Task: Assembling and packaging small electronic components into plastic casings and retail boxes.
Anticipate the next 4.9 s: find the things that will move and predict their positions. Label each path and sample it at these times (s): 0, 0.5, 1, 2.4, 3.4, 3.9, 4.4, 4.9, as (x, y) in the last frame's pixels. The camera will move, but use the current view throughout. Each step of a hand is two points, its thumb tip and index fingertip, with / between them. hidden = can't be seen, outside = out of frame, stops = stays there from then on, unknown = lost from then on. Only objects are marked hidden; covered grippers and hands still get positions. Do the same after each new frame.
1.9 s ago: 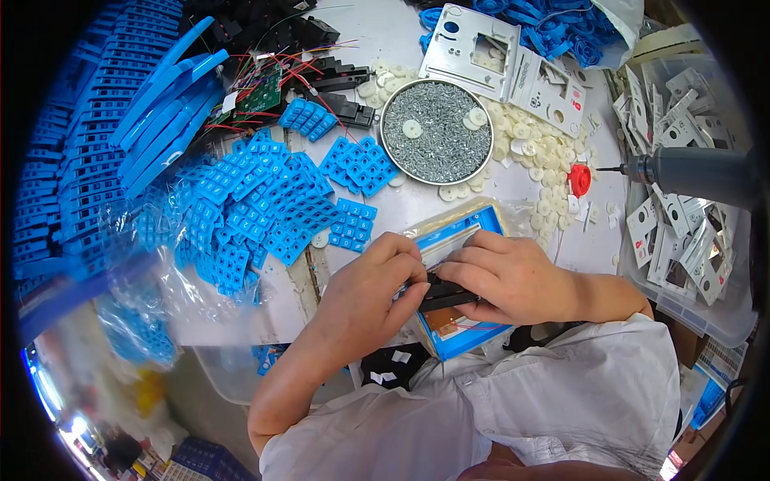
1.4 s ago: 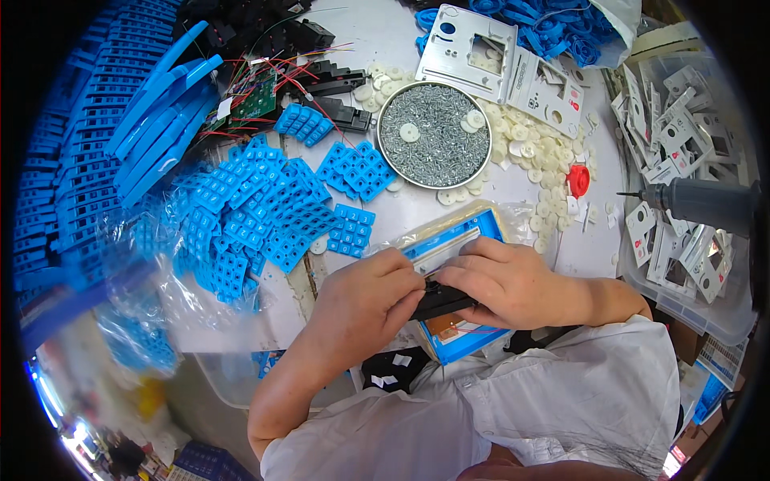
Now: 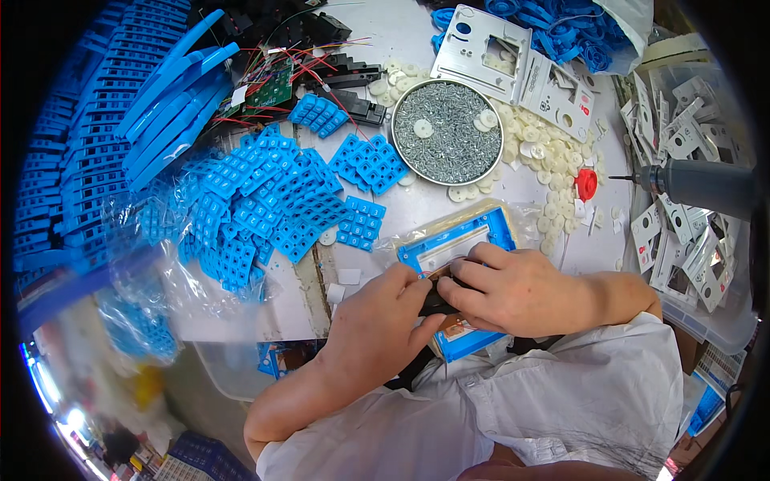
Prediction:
black plastic module with wires: (440, 299) (445, 296) (445, 290) (440, 300) (435, 300) (447, 291) (434, 245) (454, 260)
gray electric screwdriver: (710, 186) (710, 186) (712, 159) (619, 368) (573, 380) (625, 290) (699, 149) (699, 149)
left hand: (434, 321)/(428, 284) (437, 163)/(432, 154) (459, 123)/(444, 131) (435, 318)/(423, 291) (439, 317)/(428, 289) (434, 309)/(425, 276) (398, 255)/(402, 245) (417, 288)/(400, 259)
right hand: (474, 310)/(450, 285) (477, 310)/(455, 266) (679, 147)/(703, 103) (500, 385)/(504, 356) (446, 367)/(464, 353) (516, 371)/(509, 265) (477, 267)/(479, 253) (492, 259)/(464, 246)

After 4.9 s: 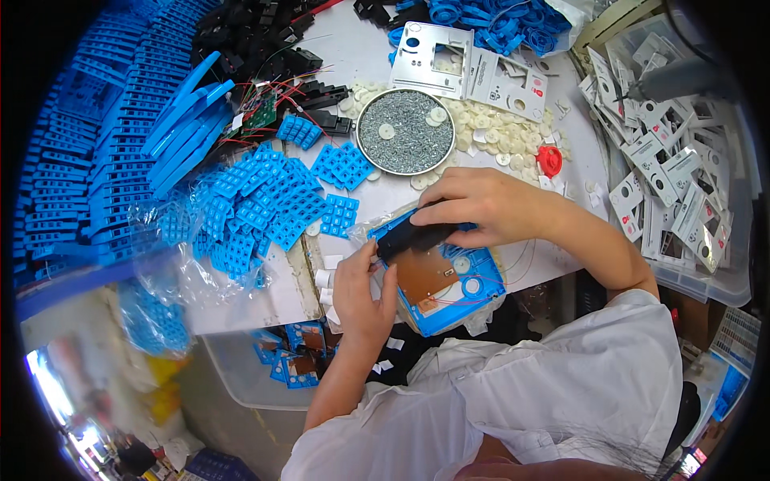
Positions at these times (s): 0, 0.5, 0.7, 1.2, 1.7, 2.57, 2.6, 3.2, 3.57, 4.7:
black plastic module with wires: (413, 234) (415, 223) (417, 228) (419, 228) (414, 228) (437, 213) stops
gray electric screwdriver: (686, 79) (686, 79) (686, 79) (686, 79) (686, 79) (633, 106) (633, 100) (639, 199) (630, 209) (564, 163)
left hand: (393, 269)/(372, 241) (401, 279)/(399, 274) (402, 280)/(403, 277) (398, 275)/(398, 267) (394, 272)/(405, 248) (405, 146)/(401, 141) (408, 145)/(403, 141) (432, 205)/(435, 201) (433, 238)/(436, 235) (428, 240)/(429, 220)
right hand: (455, 235)/(420, 220) (456, 227)/(420, 205) (454, 231)/(421, 212) (453, 233)/(422, 210) (453, 231)/(426, 209) (516, 137)/(599, 40) (512, 133)/(586, 30) (541, 230)/(526, 131) (532, 284)/(516, 195) (449, 197)/(450, 159)

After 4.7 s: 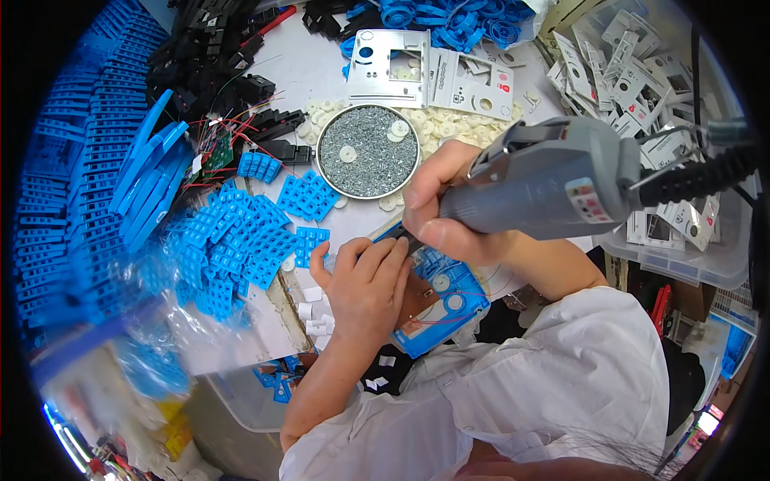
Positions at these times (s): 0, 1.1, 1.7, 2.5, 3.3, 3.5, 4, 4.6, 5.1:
black plastic module with wires: (404, 239) (405, 271) (275, 409) (263, 388) hidden hidden hidden hidden hidden
blue casing with brown circuit board: (427, 289) (424, 301) (295, 395) (268, 376) hidden hidden hidden hidden hidden
gray electric screwdriver: (535, 186) (623, 80) (660, 106) stops
small blue plastic ring part: hidden hidden hidden (366, 52) (366, 27) (380, 174) (421, 269) (433, 275) (428, 277)
left hand: (403, 262)/(402, 243) (401, 291)/(381, 251) (282, 408)/(268, 409) (270, 384)/(247, 388) (308, 363)/(292, 349) (351, 318)/(340, 296) (413, 280)/(412, 255) (380, 280)/(374, 254) (391, 309)/(389, 286)
right hand: (414, 236)/(410, 193) (538, 97)/(549, 34) (354, 200)/(340, 185) (363, 57)/(356, 46) (362, 26)/(363, 12) (385, 172)/(372, 154) (449, 292)/(426, 262) (456, 307)/(454, 299) (450, 307)/(440, 296)

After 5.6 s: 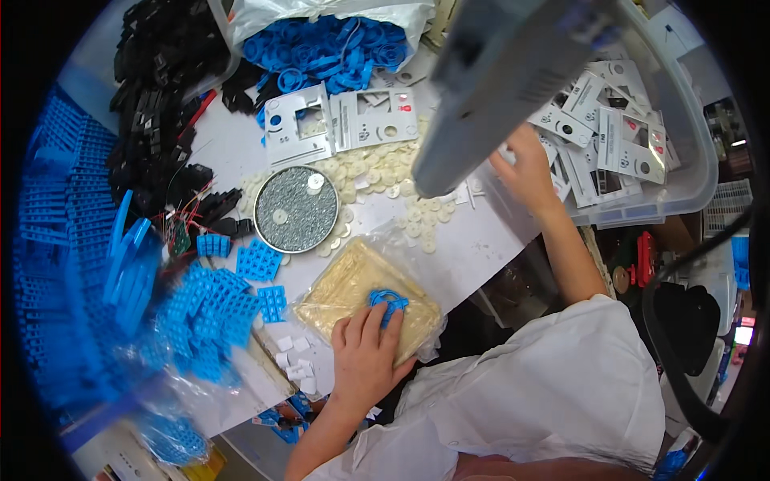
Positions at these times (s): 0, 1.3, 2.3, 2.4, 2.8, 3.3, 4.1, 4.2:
white printed faceplate: hidden (583, 160) (406, 400) (379, 383) (360, 337) (339, 250) (315, 340) (316, 342)
blue front panel with keypad holes: hidden (127, 216) (284, 298) (324, 281) (353, 311) (293, 318) (301, 318) (302, 320)
left hand: (411, 360)/(400, 313) (122, 232)/(114, 250) (271, 365)/(257, 328) (299, 358)/(307, 323) (336, 375)/(327, 331) (259, 383)/(273, 328) (317, 400)/(285, 347) (319, 403)/(286, 351)
right hand: (492, 152)/(490, 136) (597, 168)/(589, 133) (444, 358)/(434, 355) (429, 360)/(420, 359) (410, 330)/(398, 326) (400, 260)/(379, 202) (376, 334)/(367, 319) (378, 335)/(371, 325)

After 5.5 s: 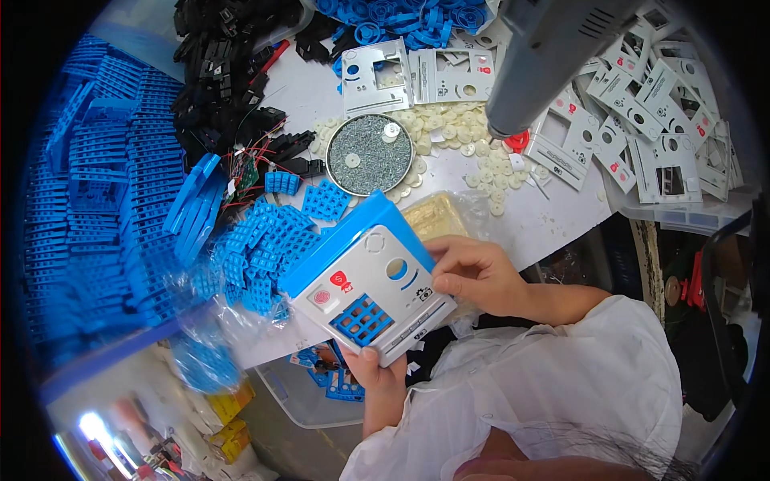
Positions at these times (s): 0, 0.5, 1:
left hand: (367, 348)/(345, 298) (368, 348)/(347, 299) (349, 328)/(353, 310)
right hand: (436, 291)/(436, 282) (437, 286)/(434, 267) (432, 301)/(411, 235)

